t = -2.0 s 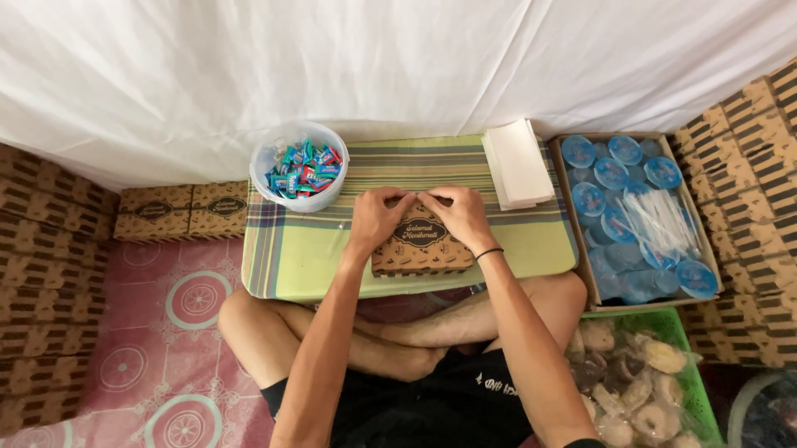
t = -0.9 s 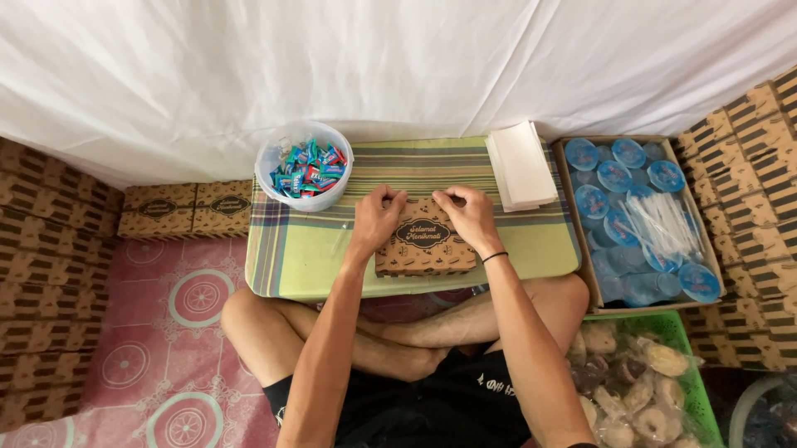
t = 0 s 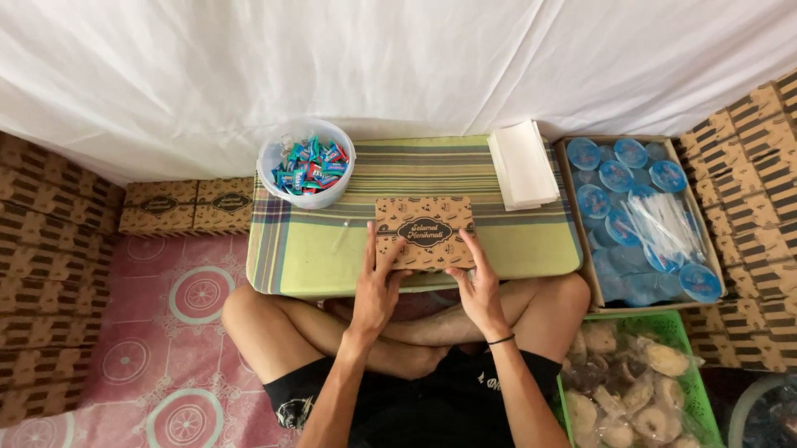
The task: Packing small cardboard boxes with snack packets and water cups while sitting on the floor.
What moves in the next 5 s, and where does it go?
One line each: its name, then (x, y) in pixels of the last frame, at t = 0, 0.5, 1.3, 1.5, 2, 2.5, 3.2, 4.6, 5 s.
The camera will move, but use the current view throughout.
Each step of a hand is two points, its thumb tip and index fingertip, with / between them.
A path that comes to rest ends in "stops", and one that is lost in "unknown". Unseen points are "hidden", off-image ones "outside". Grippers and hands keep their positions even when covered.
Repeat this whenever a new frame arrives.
brown patterned cardboard box: (425, 233) (417, 234) (285, 306) (187, 306) (164, 237) (204, 213) (203, 194) (218, 185) (218, 185)
left hand: (406, 266)/(407, 235) (398, 269)/(367, 239) (294, 343)/(261, 322) (200, 344)/(176, 331) (166, 258)/(151, 260) (204, 231)/(201, 251) (201, 211)/(220, 237) (216, 224)/(209, 217) (389, 250)/(393, 241)
right hand: (446, 266)/(460, 229) (458, 257)/(468, 231) (335, 346)/(349, 293) (334, 325)/(333, 296) (392, 257)/(389, 246) (392, 257)/(386, 247) (389, 257)/(383, 246) (389, 260)/(385, 247) (404, 250)/(397, 239)

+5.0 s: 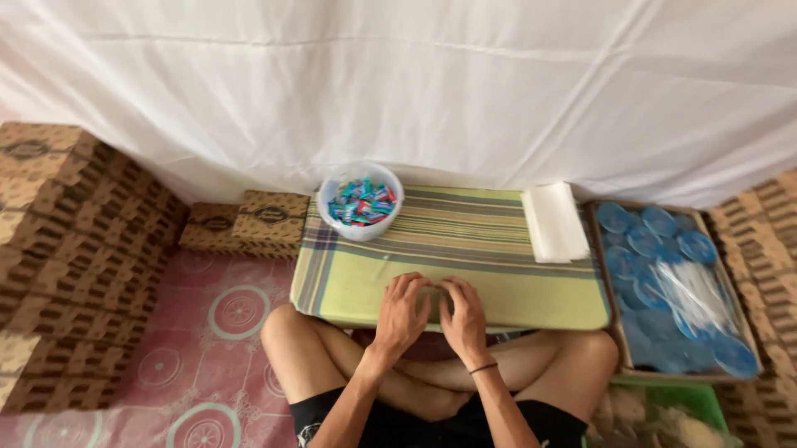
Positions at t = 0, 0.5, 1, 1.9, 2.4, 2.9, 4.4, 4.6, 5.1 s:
brown patterned cardboard box: hidden outside outside outside outside (690, 331) (481, 295) (482, 284) (482, 292)
left hand: (426, 296)/(432, 287) (440, 311)/(445, 293) (418, 302)/(425, 284) (414, 301)/(423, 286) (424, 305)/(429, 285) (440, 310)/(438, 285) (434, 340)/(431, 269) (448, 339)/(426, 264) (477, 388)/(477, 344)
right hand: (441, 297)/(435, 286) (523, 350)/(522, 336) outside outside outside (570, 353)/(619, 363) (488, 342)/(536, 315) (500, 337)/(542, 316) (497, 344)/(540, 305)

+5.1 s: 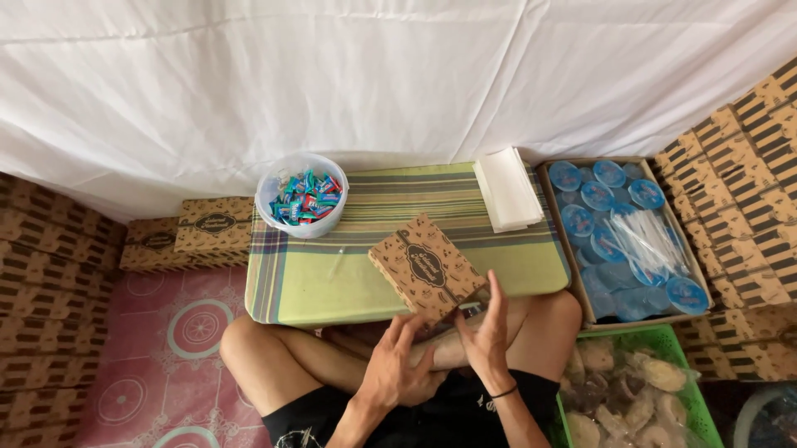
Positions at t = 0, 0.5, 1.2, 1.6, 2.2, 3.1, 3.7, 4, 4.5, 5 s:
brown patterned cardboard box: (426, 269) (422, 262) (419, 281) (416, 260) (412, 259) (413, 260) (410, 250) stops
left hand: (435, 361)/(431, 320) (383, 296)/(389, 252) (369, 266)/(372, 239) (376, 230)/(368, 227) (382, 265)/(375, 240) (386, 245)/(388, 238) (395, 235)/(395, 231) (399, 228)/(396, 232) (402, 223)/(404, 233) (390, 227)/(396, 233)
right hand: (455, 316)/(491, 274) (428, 335)/(469, 286) (444, 319)/(467, 269) (444, 317)/(458, 276) (471, 287)/(457, 256) (447, 246)/(441, 228) (434, 230)/(430, 224) (428, 228)/(416, 227) (427, 226)/(416, 226) (435, 228)/(424, 226)

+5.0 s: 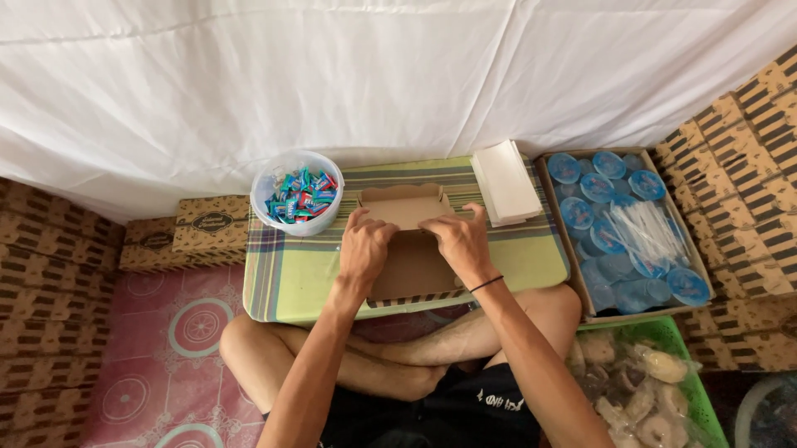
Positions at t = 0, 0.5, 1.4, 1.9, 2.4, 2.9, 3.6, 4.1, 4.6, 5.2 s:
white paper napkin: hidden (504, 172) (515, 208) (431, 273) (412, 284) (404, 275) (405, 242) (407, 251) stops
left hand: (389, 227)/(395, 232) (399, 301)/(368, 241) (402, 314)/(361, 253) (426, 304)/(424, 271) (421, 298)/(412, 293) (408, 289)/(397, 288) (397, 269)/(393, 258) (421, 287)/(403, 270) (404, 301)/(398, 287) (425, 306)/(406, 283)
right hand: (435, 227)/(423, 225) (493, 203)/(507, 179) (547, 212)/(536, 216) (483, 285)/(473, 293) (410, 325)/(427, 280) (443, 272)/(443, 274) (426, 212)/(427, 208) (417, 225)/(420, 222) stops

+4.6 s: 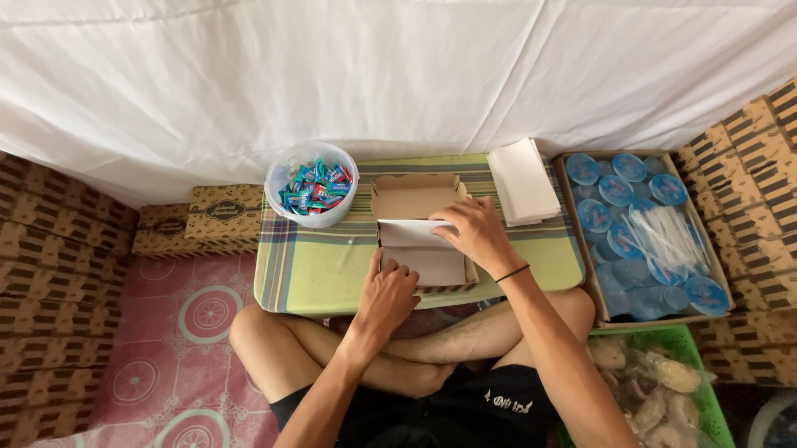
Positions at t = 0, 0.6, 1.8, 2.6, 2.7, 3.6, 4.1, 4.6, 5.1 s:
left hand: (414, 298)/(408, 284) (435, 305)/(417, 281) (402, 275)/(401, 247) (399, 287)/(403, 249) (398, 287)/(402, 248) (399, 285)/(402, 246) (401, 246)/(399, 235) (374, 263)/(373, 247) (374, 271)/(373, 257)
right hand: (433, 229)/(434, 220) (433, 224)/(435, 223) (440, 259)/(440, 252) (445, 283)/(444, 246) (446, 284)/(446, 245) (445, 287)/(445, 247) (460, 246)/(451, 235) (537, 245)/(530, 233) (613, 271)/(631, 264)

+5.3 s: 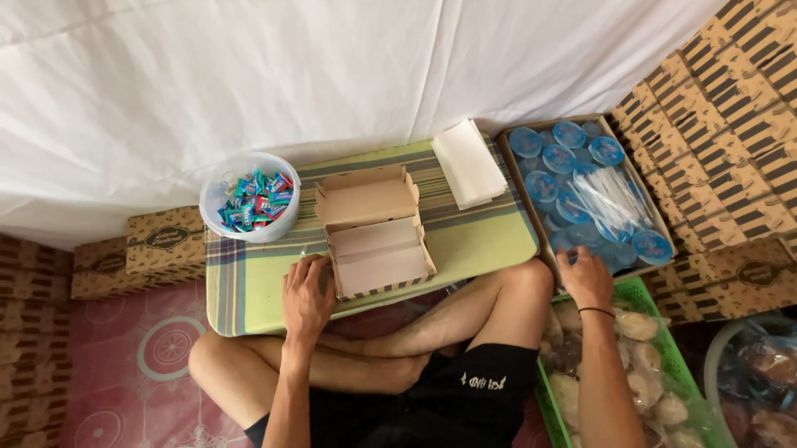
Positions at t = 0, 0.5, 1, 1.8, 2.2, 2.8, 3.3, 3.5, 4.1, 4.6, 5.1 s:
clear water cup with blue lid: (569, 255) (573, 256) (499, 268) (372, 307) (403, 309) (392, 318) (393, 328) (379, 316) (394, 313) (375, 290) (372, 292)
left hand: (332, 275)/(330, 262) (331, 276)/(330, 263) (331, 293)/(322, 277) (382, 317)/(359, 281) (390, 330)/(379, 294) (392, 346)/(379, 297) (380, 326)/(384, 288) (381, 318)/(360, 281) (382, 315)/(366, 282) (373, 310)/(352, 267) (361, 271)/(353, 240)
right hand: (557, 251)/(571, 259) (572, 252)/(582, 244) (526, 266)/(521, 252) (396, 323)/(402, 283) (416, 309)/(399, 295) (401, 344)/(403, 282) (419, 308)/(415, 266) (408, 305)/(403, 272) (427, 294)/(395, 295) (401, 313)/(411, 246) (396, 284)/(396, 221)

